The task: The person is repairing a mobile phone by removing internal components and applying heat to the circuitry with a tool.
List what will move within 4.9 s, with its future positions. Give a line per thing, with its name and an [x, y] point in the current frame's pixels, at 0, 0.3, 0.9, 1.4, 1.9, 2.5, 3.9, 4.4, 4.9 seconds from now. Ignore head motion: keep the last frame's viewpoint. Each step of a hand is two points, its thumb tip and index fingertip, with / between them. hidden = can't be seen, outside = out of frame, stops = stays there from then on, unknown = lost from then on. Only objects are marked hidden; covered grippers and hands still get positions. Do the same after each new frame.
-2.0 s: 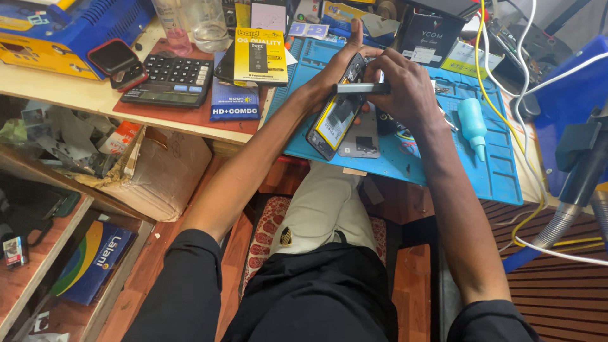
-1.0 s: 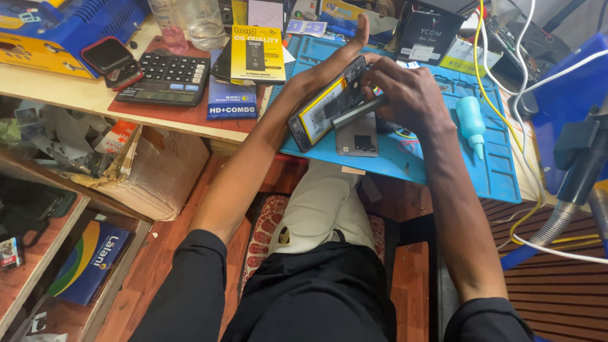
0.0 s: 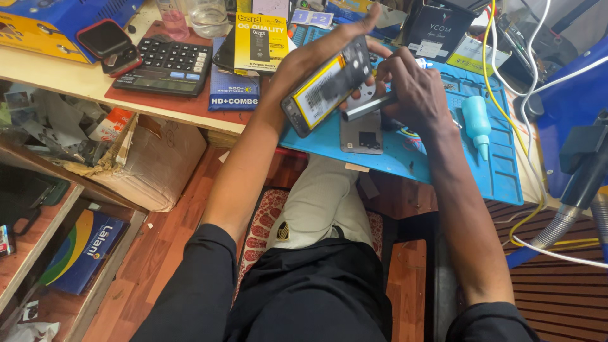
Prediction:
opened smartphone with yellow-edged battery: [327, 86] [327, 67] [335, 73] [335, 75] [341, 88] [343, 88] [340, 92] stops
dark grey pen-style electric screwdriver: [375, 104] [375, 102] [386, 88] [408, 45] [462, 28] [461, 37] [457, 36] stops
left hand: [375, 15]/[382, 55] outside/[363, 24] [349, 3]/[375, 23] outside/[379, 27] [367, 8]/[387, 53] [366, 11]/[379, 49] [367, 16]/[383, 65] stops
right hand: [383, 92]/[385, 73] [377, 112]/[370, 94] [377, 103]/[371, 96] [393, 92]/[398, 56] [464, 24]/[473, 5] [433, 34]/[457, 25] [425, 36]/[449, 23] stops

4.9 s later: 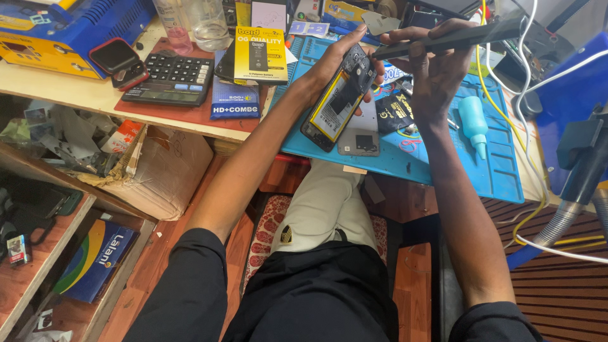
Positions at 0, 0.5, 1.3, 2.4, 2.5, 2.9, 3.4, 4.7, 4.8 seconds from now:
opened smartphone with yellow-edged battery: [338, 98] [338, 97] [340, 103] [325, 107] [325, 107] [322, 108] [323, 102] [323, 109] [321, 108]
dark grey pen-style electric screwdriver: [447, 40] [446, 41] [383, 62] [361, 99] [360, 100] [358, 101] [378, 89] [357, 109] [356, 109]
left hand: [361, 26]/[379, 70] [361, 25]/[378, 71] [366, 27]/[388, 60] [365, 34]/[371, 90] [363, 36]/[371, 89] [367, 40]/[370, 94] [367, 28]/[389, 78] [363, 41]/[375, 94] [362, 40]/[375, 94]
right hand: [418, 43]/[439, 32] [418, 40]/[440, 31] [370, 67]/[376, 54] [364, 97]/[373, 73] [364, 102]/[374, 74] [365, 88]/[374, 75] [372, 91]/[381, 71] [370, 83]/[374, 79] [369, 83]/[371, 78]

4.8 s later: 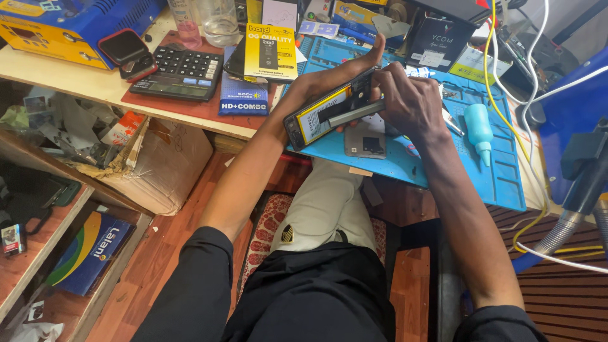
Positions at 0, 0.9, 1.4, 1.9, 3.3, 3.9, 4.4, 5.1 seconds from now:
opened smartphone with yellow-edged battery: [331, 108] [331, 114] [330, 112] [327, 112] [341, 93] [341, 97] stops
dark grey pen-style electric screwdriver: [364, 110] [372, 113] [366, 113] [363, 115] [441, 37] [452, 53] [456, 53] [457, 54]
left hand: [376, 42]/[384, 96] [376, 49]/[385, 97] [382, 52]/[381, 99] [387, 56]/[373, 100] [368, 16]/[388, 58] [367, 17]/[389, 70] [368, 17]/[388, 75] [371, 18]/[388, 79]
right hand: [378, 85]/[381, 80] [376, 90]/[379, 82] [379, 87]/[382, 82] [379, 87]/[384, 84] [445, 56]/[434, 28] [422, 52]/[446, 44] [429, 49]/[451, 40] [428, 50]/[453, 40]

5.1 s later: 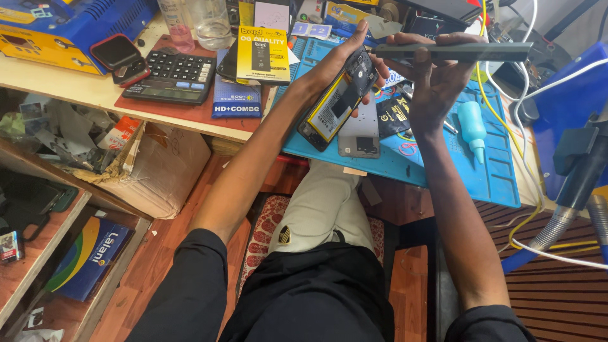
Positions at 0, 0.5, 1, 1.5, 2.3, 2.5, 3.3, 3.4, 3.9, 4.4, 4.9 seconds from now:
opened smartphone with yellow-edged battery: [337, 100] [339, 101] [341, 102] [341, 102] [339, 102] [339, 102] [339, 103] [340, 103] [341, 106] [332, 107] [330, 110]
dark grey pen-style electric screwdriver: [450, 52] [453, 52] [452, 54] [452, 53] [450, 53] [451, 53] [464, 51] [473, 46] [398, 69] [373, 98] [361, 105]
left hand: [364, 18]/[383, 79] [367, 20]/[383, 81] [370, 23]/[381, 82] [370, 22]/[381, 83] [364, 22]/[380, 85] [363, 26]/[380, 85] [362, 26]/[379, 86] [364, 21]/[381, 84] [367, 29]/[376, 77] [369, 33]/[379, 92] [372, 45]/[365, 102]
right hand: [421, 49]/[445, 39] [423, 47]/[445, 41] [421, 47]/[444, 38] [420, 49]/[446, 39] [423, 47]/[442, 43] [422, 47]/[443, 44] [435, 49]/[458, 40] [444, 48]/[462, 36] [376, 69]/[384, 59] [374, 87]/[380, 73] [376, 80]/[378, 73]

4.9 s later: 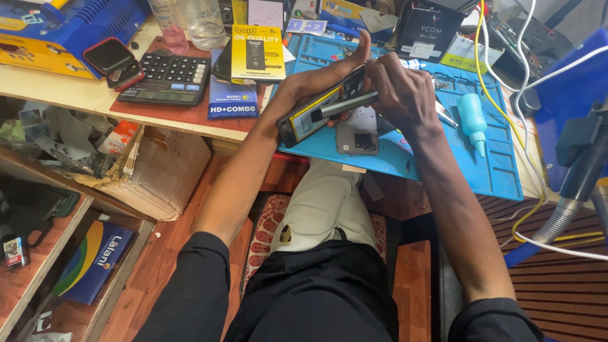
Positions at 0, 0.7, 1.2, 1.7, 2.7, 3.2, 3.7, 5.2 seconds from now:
opened smartphone with yellow-edged battery: [324, 107] [318, 107] [320, 68] [328, 71] [331, 76] [332, 79] stops
dark grey pen-style electric screwdriver: [355, 102] [368, 104] [369, 94] [403, 41] [439, 44] [430, 45] [438, 45] [437, 49]
left hand: [364, 40]/[359, 99] [363, 39]/[364, 83] [310, 5]/[341, 27] [319, 4]/[358, 27] [324, 6]/[368, 35] outside/[366, 41] [345, 10]/[372, 43] [342, 7]/[380, 41]
right hand: [370, 75]/[372, 68] [369, 90]/[376, 73] [367, 106]/[364, 90] [396, 52]/[394, 28] [415, 43]/[444, 25] [399, 49]/[425, 37] [405, 48]/[430, 39] [405, 50]/[433, 39]

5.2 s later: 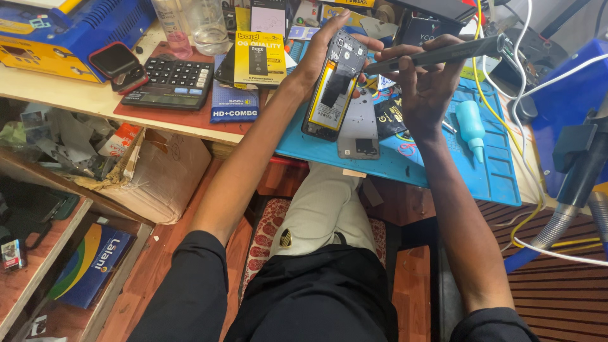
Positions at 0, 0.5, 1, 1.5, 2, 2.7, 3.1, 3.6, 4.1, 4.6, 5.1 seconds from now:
dark grey pen-style electric screwdriver: [434, 56] [433, 56] [379, 67] [372, 65] [364, 74] [355, 77] [354, 76] [364, 85] [415, 46] [433, 49] [423, 62]
left hand: [342, 14]/[379, 48] [341, 15]/[378, 48] [342, 8]/[382, 44] [339, 11]/[380, 45] [335, 19]/[377, 42] [340, 18]/[384, 51] [340, 15]/[377, 57] [345, 14]/[363, 57] [333, 4]/[368, 40] [332, 9]/[375, 43] [336, 5]/[379, 42]
right hand: [403, 57]/[431, 46] [405, 59]/[431, 42] [366, 77]/[370, 71] [362, 77]/[368, 76] [357, 80]/[361, 68] [355, 93]/[366, 73] [357, 92]/[368, 70] [367, 102]/[370, 87] [407, 44]/[405, 25] [406, 51]/[433, 40] [386, 62]/[416, 51]

